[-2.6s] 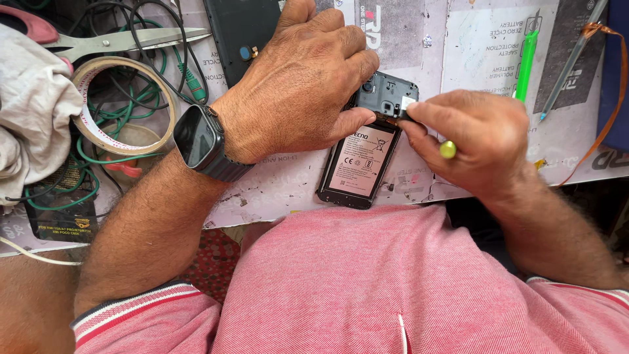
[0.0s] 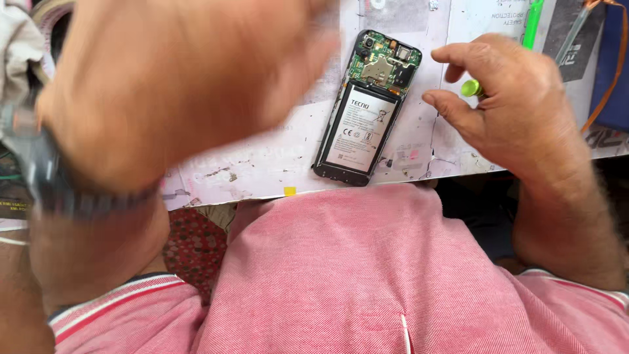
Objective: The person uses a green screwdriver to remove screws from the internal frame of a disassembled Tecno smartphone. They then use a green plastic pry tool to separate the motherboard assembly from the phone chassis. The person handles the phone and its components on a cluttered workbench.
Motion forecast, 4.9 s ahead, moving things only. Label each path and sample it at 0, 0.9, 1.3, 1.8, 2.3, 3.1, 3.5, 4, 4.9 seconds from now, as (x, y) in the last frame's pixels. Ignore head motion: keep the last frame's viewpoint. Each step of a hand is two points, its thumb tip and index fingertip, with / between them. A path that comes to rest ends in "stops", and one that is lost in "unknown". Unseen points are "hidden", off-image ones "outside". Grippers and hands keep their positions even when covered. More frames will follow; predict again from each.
opened Tecno smartphone: (367, 108) (361, 109) (363, 103) (367, 106) (387, 86) (383, 98) (379, 100) (379, 102) (387, 104)
yellow-green screwdriver: (473, 88) (446, 83) (440, 68) (477, 50) (519, 23) (502, 35) (492, 30) (501, 43) (526, 46)
left hand: (301, 54)/(273, 57) (309, 194)/(321, 154) (313, 190)/(316, 154) (323, 181)/(324, 123) (348, 96)/(361, 33) (346, 110)/(381, 55) (351, 104)/(387, 64) (342, 103)/(380, 63) (369, 118)/(392, 58)
right hand: (426, 94)/(437, 51) (404, 90)/(409, 45) (405, 79)/(404, 42) (408, 68)/(410, 38) (442, 47)/(446, 15) (435, 53)/(439, 28) (429, 48)/(433, 22) (430, 55)/(437, 25) (445, 44)/(466, 16)

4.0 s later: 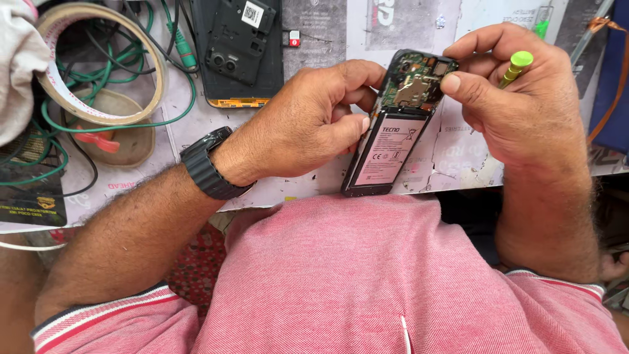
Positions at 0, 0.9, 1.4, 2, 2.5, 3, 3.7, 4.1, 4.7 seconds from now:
opened Tecno smartphone: (399, 124) (406, 126) (397, 112) (405, 115) (395, 110) (392, 115) (391, 118) (391, 114) (372, 105)
yellow-green screwdriver: (514, 72) (539, 76) (479, 174) (470, 164) (489, 120) (472, 119) (479, 108) (482, 97) (493, 71)
left hand: (359, 122)/(398, 86) (386, 137)/(409, 82) (376, 120)/(389, 61) (381, 136)/(409, 80) (376, 135)/(404, 83) (364, 135)/(400, 83) (359, 134)/(398, 85) (358, 132)/(393, 83) (353, 92)/(394, 69)
right hand: (445, 80)/(452, 53) (461, 71)/(481, 46) (414, 156)/(435, 128) (406, 139)/(422, 108) (438, 129)/(444, 104) (444, 114)/(474, 90) (456, 97)/(487, 63) (460, 92)/(488, 65) (471, 82)/(494, 59)

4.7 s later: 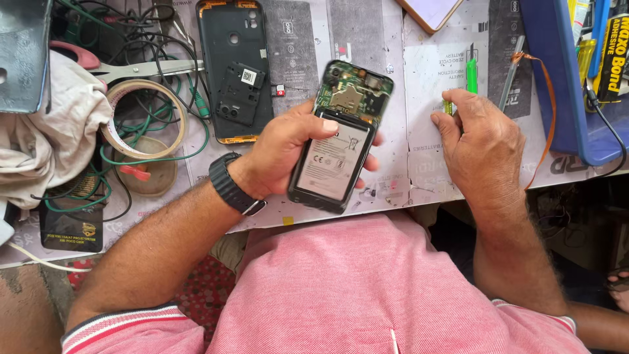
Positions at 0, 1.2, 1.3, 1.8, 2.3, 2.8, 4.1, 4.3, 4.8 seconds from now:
opened Tecno smartphone: (341, 136) (353, 141) (353, 141) (358, 139) (361, 142) (359, 138) (351, 133) stops
left hand: (331, 128)/(363, 110) (346, 172)/(369, 100) (346, 171)/(369, 101) (338, 169)/(382, 121) (332, 171)/(391, 128) (331, 166)/(389, 124) (333, 156)/(376, 116) (339, 145)/(374, 116) (342, 137)/(374, 115)
right hand: (434, 116)/(449, 97) (439, 111)/(446, 97) (437, 109)/(446, 97) (435, 109)/(445, 98) (437, 110)/(447, 100) (438, 111)/(448, 100) (436, 111)/(445, 98) (435, 116)/(448, 93) (490, 116)/(502, 100)

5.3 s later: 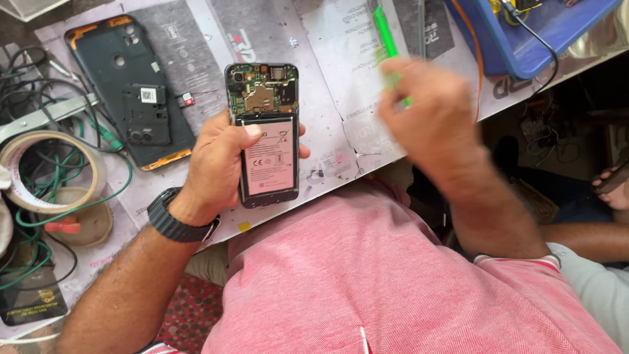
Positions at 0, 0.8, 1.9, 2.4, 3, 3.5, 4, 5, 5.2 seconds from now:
opened Tecno smartphone: (265, 135) (274, 133) (271, 127) (271, 127) (268, 125) (260, 125) (268, 129) (270, 122) (268, 119)
yellow-green screwdriver: (386, 69) (411, 55) stops
bright green utility knife: (391, 47) (367, 85) (342, 112) (353, 101) (383, 95) (373, 69) stops
left hand: (255, 132)/(284, 108) (260, 141)/(279, 102) (262, 123)/(273, 96) (262, 123)/(276, 99) (253, 124)/(274, 97) (232, 106)/(272, 91) (249, 117)/(284, 95) (236, 88)/(279, 94) (231, 85)/(277, 91)
right hand: (391, 86)/(389, 65) (380, 107)/(372, 85) (327, 108)/(325, 95) (344, 93)/(339, 99) (357, 100)/(363, 83) (349, 116)/(336, 107) (371, 102)/(369, 72) (272, 172)/(268, 157) (269, 174)/(262, 159)

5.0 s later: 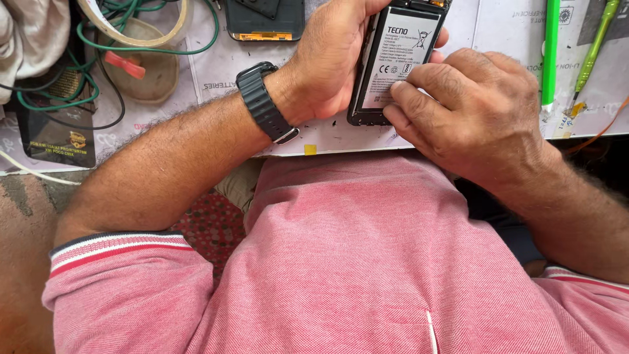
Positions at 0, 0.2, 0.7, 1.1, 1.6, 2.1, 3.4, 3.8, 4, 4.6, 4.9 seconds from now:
opened Tecno smartphone: (401, 47) (404, 41) (417, 24) (418, 15) (423, 5) (419, 9) outside (407, 20) (389, 41) (386, 31) (392, 42)
left hand: outside/(433, 13) outside/(435, 7) outside/(439, 8) (410, 1)/outside outside outside outside outside (387, 22)/(408, 19) (270, 108)/(267, 74) (263, 113)/(255, 93)
right hand: (387, 109)/(397, 89) (383, 110)/(390, 88) (404, 101)/(396, 83) outside (616, 40)/outside (555, 36)/outside outside (416, 70)/(407, 30) (402, 65)/(395, 43) (407, 47)/(396, 29) (411, 65)/(405, 46)

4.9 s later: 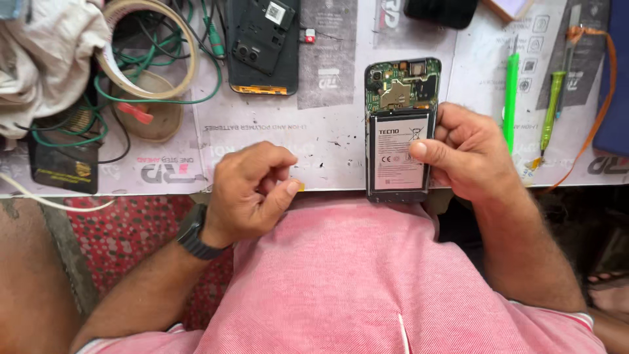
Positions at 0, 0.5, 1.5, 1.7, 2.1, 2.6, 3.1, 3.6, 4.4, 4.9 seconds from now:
opened Tecno smartphone: (401, 130) (378, 120) (391, 159) (384, 158) (358, 171) (358, 169) (342, 163) stops
left hand: (295, 180)/(289, 163) (299, 176)/(299, 165) (330, 209)/(317, 210) (325, 217)/(312, 213) (315, 218)/(304, 216) (314, 215)/(302, 214) (299, 167)/(279, 156) (308, 92)/(238, 62) (301, 87)/(242, 62) (301, 88)/(239, 58)
right hand: (415, 143)/(409, 126) (384, 135)/(387, 132) (408, 144)/(417, 127) (403, 143)/(415, 127) (381, 151)/(394, 151) (383, 150)/(400, 155) (384, 135)/(394, 139) (380, 146)/(390, 147) stops

